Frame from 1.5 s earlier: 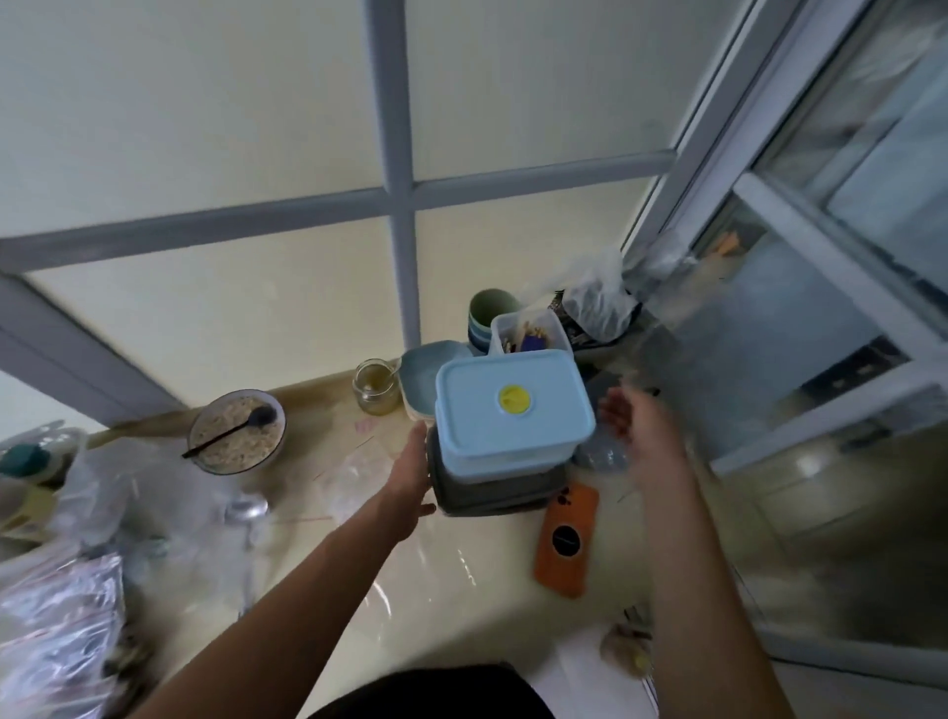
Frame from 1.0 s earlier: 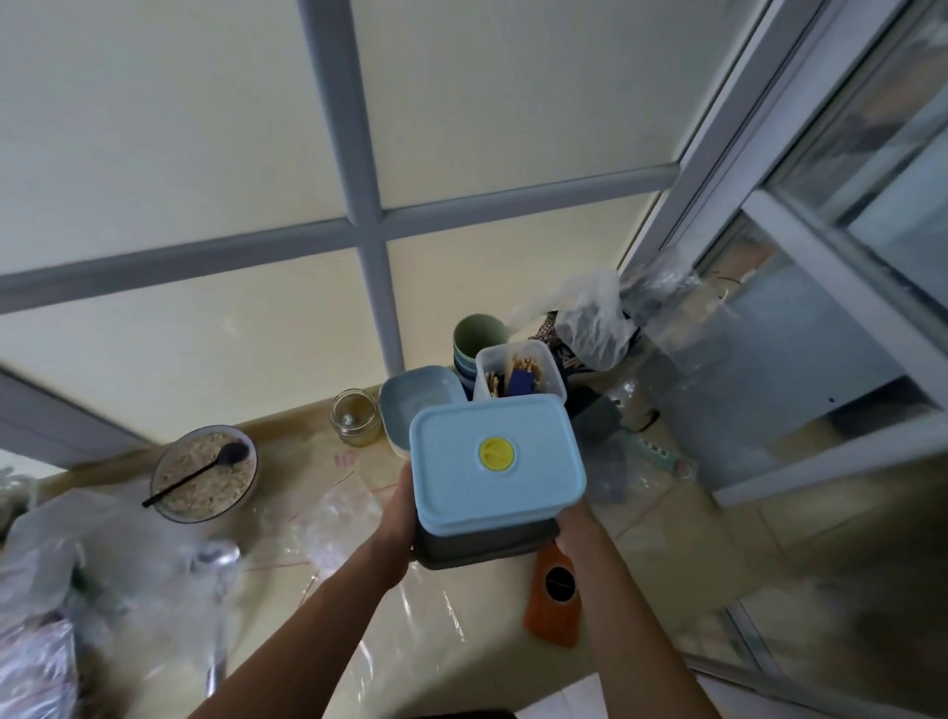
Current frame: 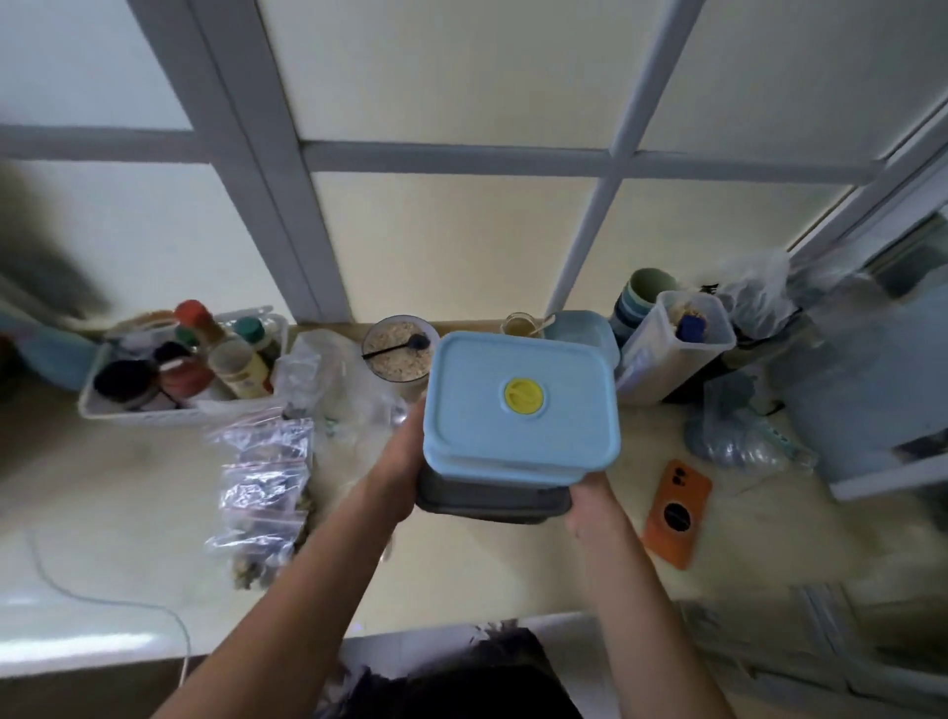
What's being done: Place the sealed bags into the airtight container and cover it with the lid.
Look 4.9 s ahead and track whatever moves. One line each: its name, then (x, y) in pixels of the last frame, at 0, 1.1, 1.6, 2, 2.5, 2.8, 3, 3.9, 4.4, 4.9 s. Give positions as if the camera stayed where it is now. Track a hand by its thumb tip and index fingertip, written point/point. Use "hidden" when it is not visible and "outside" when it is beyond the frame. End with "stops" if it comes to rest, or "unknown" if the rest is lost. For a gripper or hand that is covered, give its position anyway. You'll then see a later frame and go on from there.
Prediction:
blue lid with yellow valve: (523, 400) (27, 420) (55, 413) (26, 404) outside outside outside (91, 588) (84, 587) (69, 594)
translucent plastic container: (515, 471) (29, 481) (5, 470) outside outside outside hidden hidden hidden hidden
plain blue lid: (507, 479) (34, 494) (17, 473) (3, 457) outside stops
clear gray lid with orange valve: (493, 495) (71, 515) (77, 501) (80, 494) (83, 487) stops
stainless steel container: (493, 508) (84, 528) (85, 514) (88, 508) (92, 501) stops
steel container with gray orange-valve lid: (493, 517) (106, 536) (106, 527) (106, 519) (107, 511) stops
left hand: (448, 404)/(474, 409) outside (11, 452)/(6, 450) unknown
right hand: (557, 443)/(544, 431) (139, 423)/(114, 419) (155, 411)/(135, 414) unknown

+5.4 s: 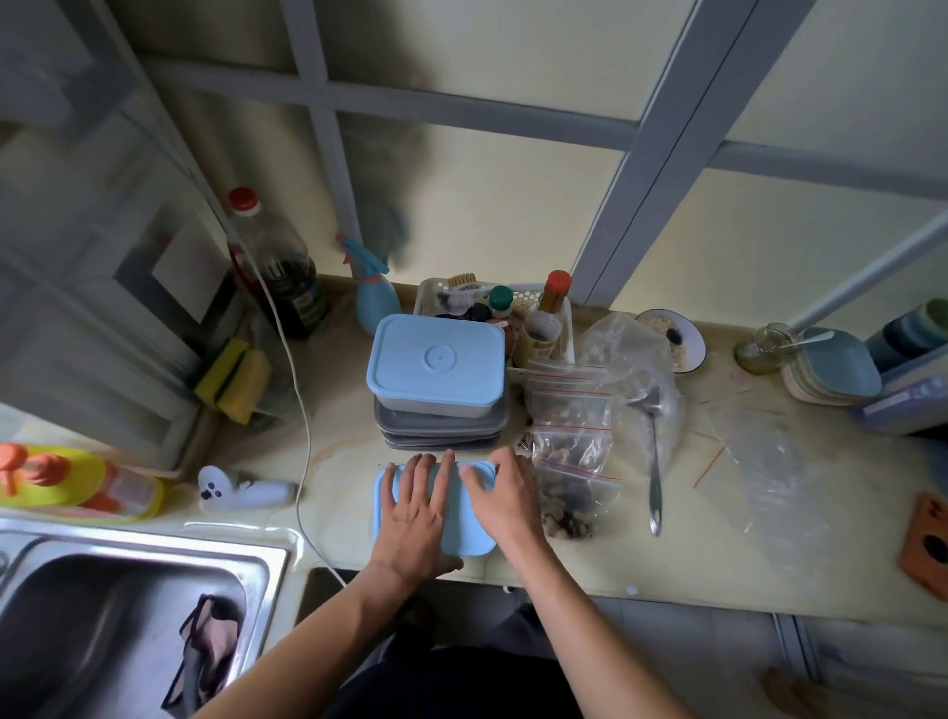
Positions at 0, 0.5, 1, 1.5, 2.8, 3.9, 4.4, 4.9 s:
blue lid with yellow valve: (436, 507) (544, 480) (661, 485) (643, 541) (558, 552) (443, 511) (427, 505) (423, 507)
small zip bag of nuts: (573, 503) (573, 503) (573, 503) (574, 501) (496, 494) hidden hidden hidden
left hand: (460, 581)/(443, 467) (556, 538)/(540, 445) (564, 483)/(524, 462) (538, 490)/(513, 494) (461, 483)/(459, 489) (360, 482)/(373, 491) (369, 486)/(372, 484) (367, 485)/(368, 487)
right hand: (466, 465)/(488, 471) (578, 429)/(572, 453) (670, 435)/(670, 464) (595, 489)/(628, 497) (522, 475)/(521, 484) (495, 461)/(493, 488) (468, 471)/(471, 478) (464, 471)/(474, 471)

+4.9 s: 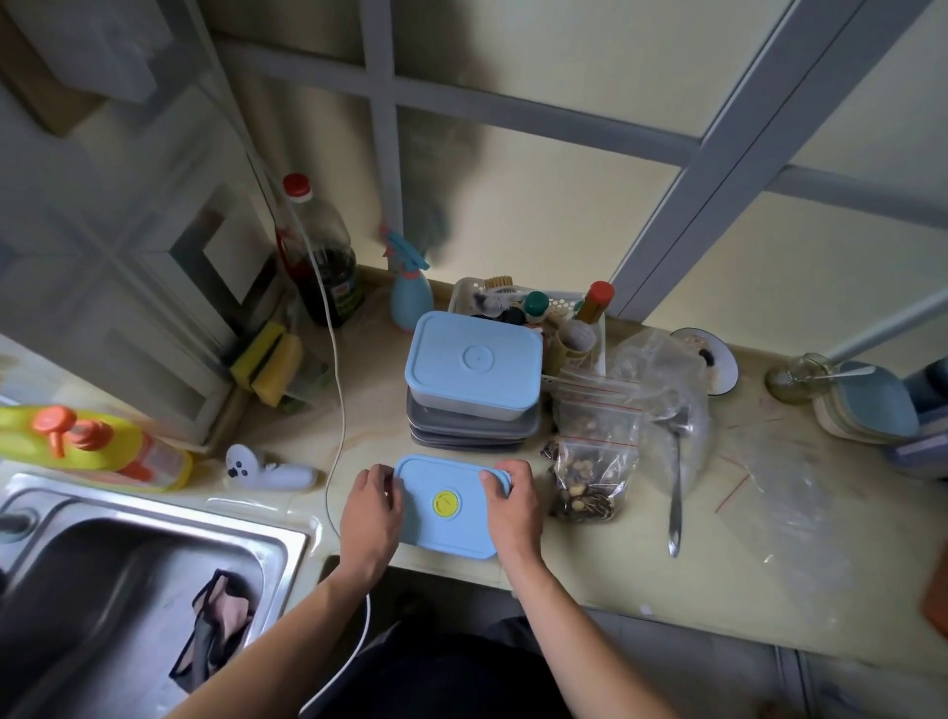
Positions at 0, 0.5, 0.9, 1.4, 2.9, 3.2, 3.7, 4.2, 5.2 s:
plain blue lid: (476, 359) (476, 359) (476, 359) (476, 359) (480, 418) (473, 482) (475, 495) (469, 492) (481, 384)
translucent plastic container: (471, 405) (471, 405) (471, 405) (471, 405) (478, 443) (472, 506) (474, 523) (454, 506) (454, 506)
left hand: (391, 479)/(392, 480) (400, 482)/(404, 461) (414, 461)/(413, 471) (414, 464)/(415, 471) (404, 425)/(411, 427) (399, 500)/(409, 492) (464, 507)/(424, 460) (453, 537)/(473, 430) (486, 434)/(488, 344)
right hand: (488, 474)/(498, 475) (500, 482)/(500, 485) (499, 503)/(497, 483) (509, 467)/(505, 471) (545, 433)/(541, 432) (536, 494)/(536, 493) (511, 494)/(525, 465) (495, 483)/(525, 452) (609, 477)/(613, 474)

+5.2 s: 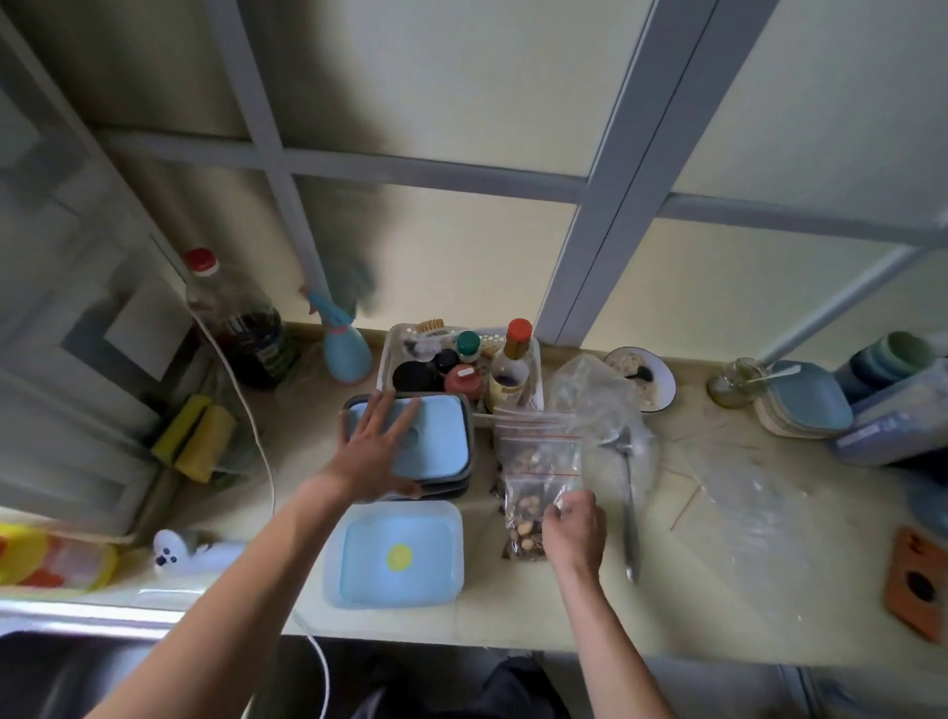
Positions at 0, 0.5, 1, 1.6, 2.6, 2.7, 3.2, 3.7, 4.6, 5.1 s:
plain blue lid: (410, 436) (411, 437) (412, 435) (386, 435) (388, 452) (390, 488) (392, 550) (389, 554) (395, 552) (397, 553)
small zip bag of nuts: (536, 516) (536, 521) (407, 521) (397, 557) (385, 559) (385, 559) hidden hidden hidden hidden
left hand: (420, 487)/(413, 394) (428, 480)/(407, 399) (380, 471)/(381, 458) (384, 535)/(332, 481) (370, 514)/(352, 514) (363, 512)/(358, 516) (341, 515)/(357, 513) (361, 527)/(365, 496) (364, 515)/(360, 502) (366, 515)/(361, 503)
right hand: (553, 513)/(558, 508) (547, 482)/(545, 494) (443, 474)/(436, 492) (425, 456)/(431, 441) (418, 493)/(395, 432) (419, 533)/(398, 467) (357, 601)/(385, 542) (430, 512)/(456, 491) (434, 504)/(447, 508) (447, 504)/(454, 512)

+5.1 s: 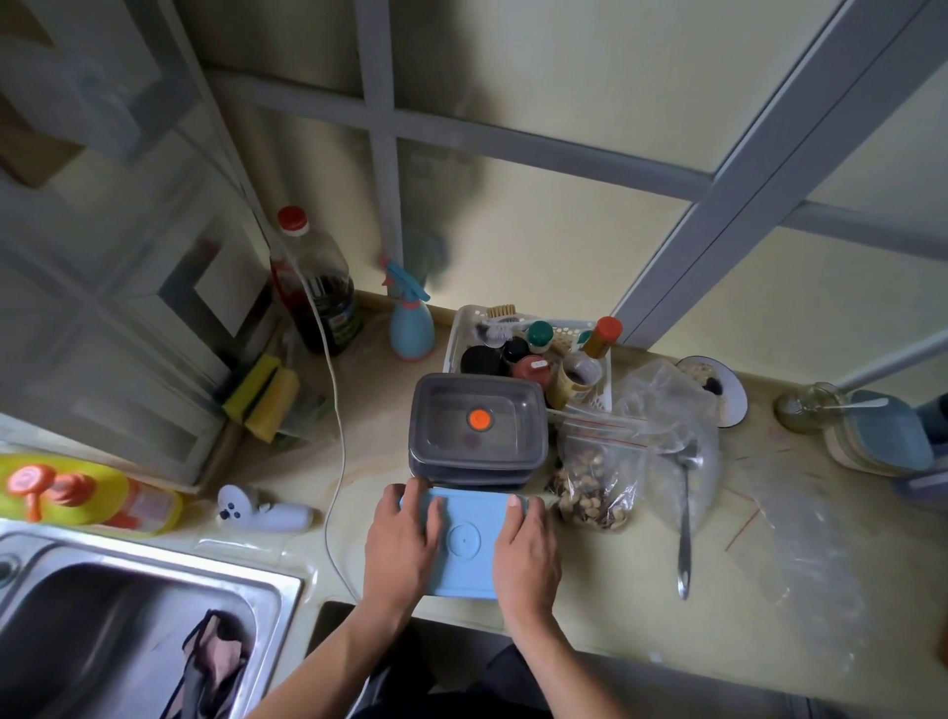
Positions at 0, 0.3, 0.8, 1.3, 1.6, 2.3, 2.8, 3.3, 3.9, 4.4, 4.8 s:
plain blue lid: (464, 541) (462, 541) (477, 567) stops
clear gray lid with orange valve: (480, 420) (480, 420) (478, 422) (465, 526) (471, 527) (466, 525) (464, 522) (486, 523) (642, 614) (609, 608) (622, 599)
stainless steel container: (478, 446) (478, 446) (479, 450) (471, 556) (488, 567) (480, 559) (474, 548) (495, 550) (660, 634) (628, 617) (628, 617)
left hand: (436, 500)/(429, 486) (423, 491)/(395, 471) (412, 438)/(407, 457) (388, 558)/(386, 569) (494, 551)/(452, 462) (507, 591)/(496, 450) (433, 478)/(384, 456) (405, 506)/(411, 507) (613, 606)/(586, 594) (617, 669)/(612, 545) (630, 662)/(626, 535)
right hand: (517, 499)/(517, 505) (531, 488)/(532, 504) (551, 463)/(548, 457) (539, 556)/(544, 587) (522, 520)/(540, 495) (506, 512)/(540, 474) (507, 508)/(540, 485) (562, 468)/(557, 488) (699, 570)/(691, 585) (670, 569)/(662, 569) (682, 551)/(677, 557)

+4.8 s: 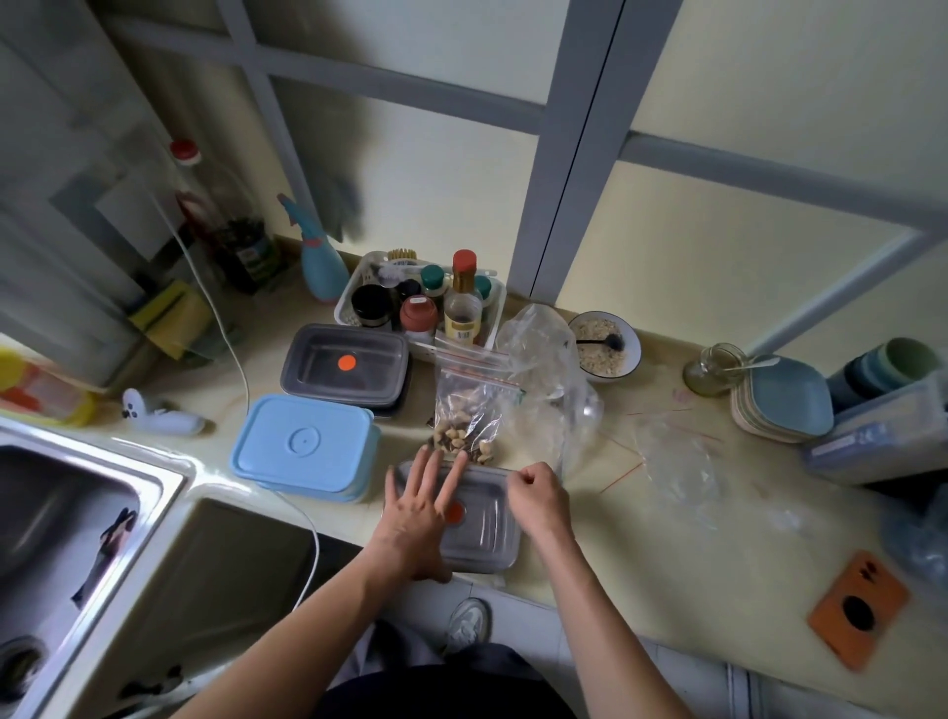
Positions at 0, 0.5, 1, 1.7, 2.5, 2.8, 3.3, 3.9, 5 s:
clear gray lid with orange valve: (455, 514) (361, 418) (310, 428) (313, 429) (313, 429) (313, 429) (313, 426) (329, 418) (465, 479)
small zip bag of nuts: (468, 422) (468, 422) (467, 420) (454, 492) (441, 523) (431, 520) (428, 517) (446, 530) (446, 530)
left hand: (450, 570)/(456, 451) (407, 446)/(311, 392) (373, 425)/(299, 382) (426, 470)/(425, 486) (419, 508)/(413, 527) (404, 498)/(397, 490) (366, 472)/(341, 430) (342, 434)/(347, 436) (362, 471)/(420, 515)
right hand: (519, 476)/(517, 482) (512, 423)/(505, 424) (488, 412)/(491, 424) (489, 464)/(468, 489) (448, 523)/(446, 520) (450, 521)/(451, 508) (455, 504)/(454, 485) (485, 460)/(482, 430) (523, 448)/(507, 438)

